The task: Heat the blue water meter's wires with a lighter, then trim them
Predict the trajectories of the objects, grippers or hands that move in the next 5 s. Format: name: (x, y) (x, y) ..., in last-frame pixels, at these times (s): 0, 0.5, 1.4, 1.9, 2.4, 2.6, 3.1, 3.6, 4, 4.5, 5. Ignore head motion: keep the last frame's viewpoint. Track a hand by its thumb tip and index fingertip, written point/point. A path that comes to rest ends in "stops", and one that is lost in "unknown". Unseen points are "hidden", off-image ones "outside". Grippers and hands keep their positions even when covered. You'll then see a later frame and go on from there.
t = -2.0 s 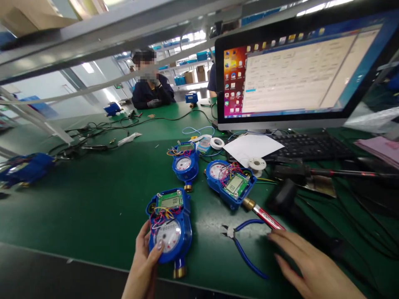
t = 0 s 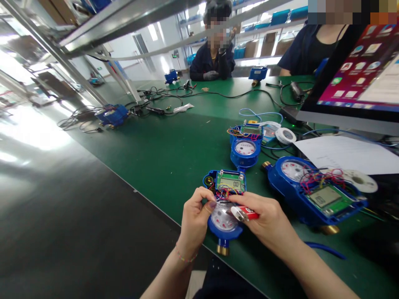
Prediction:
red lighter: (246, 213) (239, 216) (240, 221) (260, 203) (250, 215) (251, 189) (263, 233) (261, 223) (249, 219) (260, 222) (261, 220)
left hand: (216, 198)/(214, 204) (214, 198)/(210, 203) (217, 209)/(221, 215) (218, 205)/(220, 212) (217, 208)/(220, 212) (212, 206)/(215, 212) (221, 208)/(222, 216) (224, 212)/(224, 217) stops
right hand: (239, 205)/(226, 203) (235, 204)/(225, 204) (235, 210)/(229, 207) (244, 205)/(242, 218) (229, 214)/(245, 238) (232, 199)/(232, 206) (248, 207)/(252, 235) (250, 196)/(260, 235) (233, 217)/(247, 236) (249, 199)/(257, 230) (249, 198)/(253, 226)

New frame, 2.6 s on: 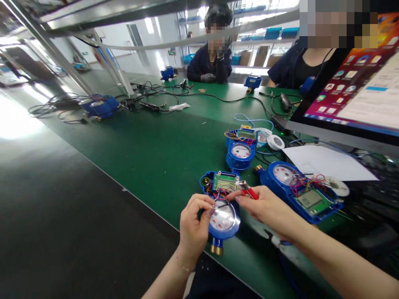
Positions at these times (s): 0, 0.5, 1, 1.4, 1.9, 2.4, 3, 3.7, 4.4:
red lighter: (249, 191) (261, 231) (256, 223) (249, 219) (255, 222) (256, 220) (257, 221) stops
left hand: (210, 207)/(213, 212) (219, 209)/(220, 216) (221, 212)/(222, 217) stops
right hand: (231, 200)/(230, 206) (248, 207)/(249, 234) (245, 197)/(254, 234) (233, 217)/(244, 235) (244, 200)/(252, 229) (244, 199)/(249, 225) (246, 200)/(250, 227) (242, 201)/(251, 230) (240, 203)/(251, 230)

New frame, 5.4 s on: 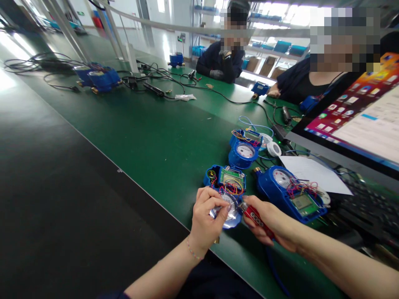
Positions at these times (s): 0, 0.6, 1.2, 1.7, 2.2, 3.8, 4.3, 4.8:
red lighter: (256, 218) (256, 218) (257, 218) (258, 218) (249, 197) hidden hidden (306, 258)
blue water meter with exposed wires: (228, 198) (229, 198) (231, 198) (234, 198) (240, 202) (246, 76) stops
blue water meter with exposed wires: (246, 149) (246, 149) (246, 149) (246, 149) (246, 149) (246, 149) (246, 151) (241, 206)
left hand: (228, 205)/(228, 208) (228, 204)/(229, 208) (228, 204)/(228, 208) (226, 204)/(227, 207) (220, 200)/(220, 205) (237, 106)/(231, 102) (246, 145)/(236, 135) (238, 203)/(219, 181)
right hand: (242, 197)/(252, 224) (242, 201)/(252, 223) (241, 196)/(252, 222) (239, 193)/(255, 225) (236, 200)/(233, 202) unknown

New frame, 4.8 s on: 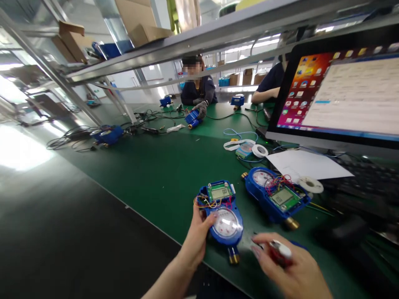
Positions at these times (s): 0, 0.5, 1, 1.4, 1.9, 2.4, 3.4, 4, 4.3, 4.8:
red lighter: (281, 252) (264, 277) (242, 218) (240, 221) (225, 221) (228, 209) (240, 225) (230, 246) stops
blue water meter with exposed wires: (223, 215) (228, 233) (212, 209) (213, 208) (210, 209) (209, 207) (212, 207) stops
left hand: (218, 212)/(205, 196) (210, 253)/(198, 205) (209, 241)/(189, 216) (197, 226)/(196, 222) (208, 227)/(211, 223) (204, 221)/(208, 223) (210, 224)/(209, 221) (206, 224)/(208, 224) stops
right hand: (246, 247)/(243, 242) (245, 271)/(254, 239) (234, 227)/(229, 199) (233, 221)/(227, 199) (220, 220)/(211, 224) (217, 211)/(216, 216) (226, 217)/(224, 233) (224, 225)/(225, 256) stops

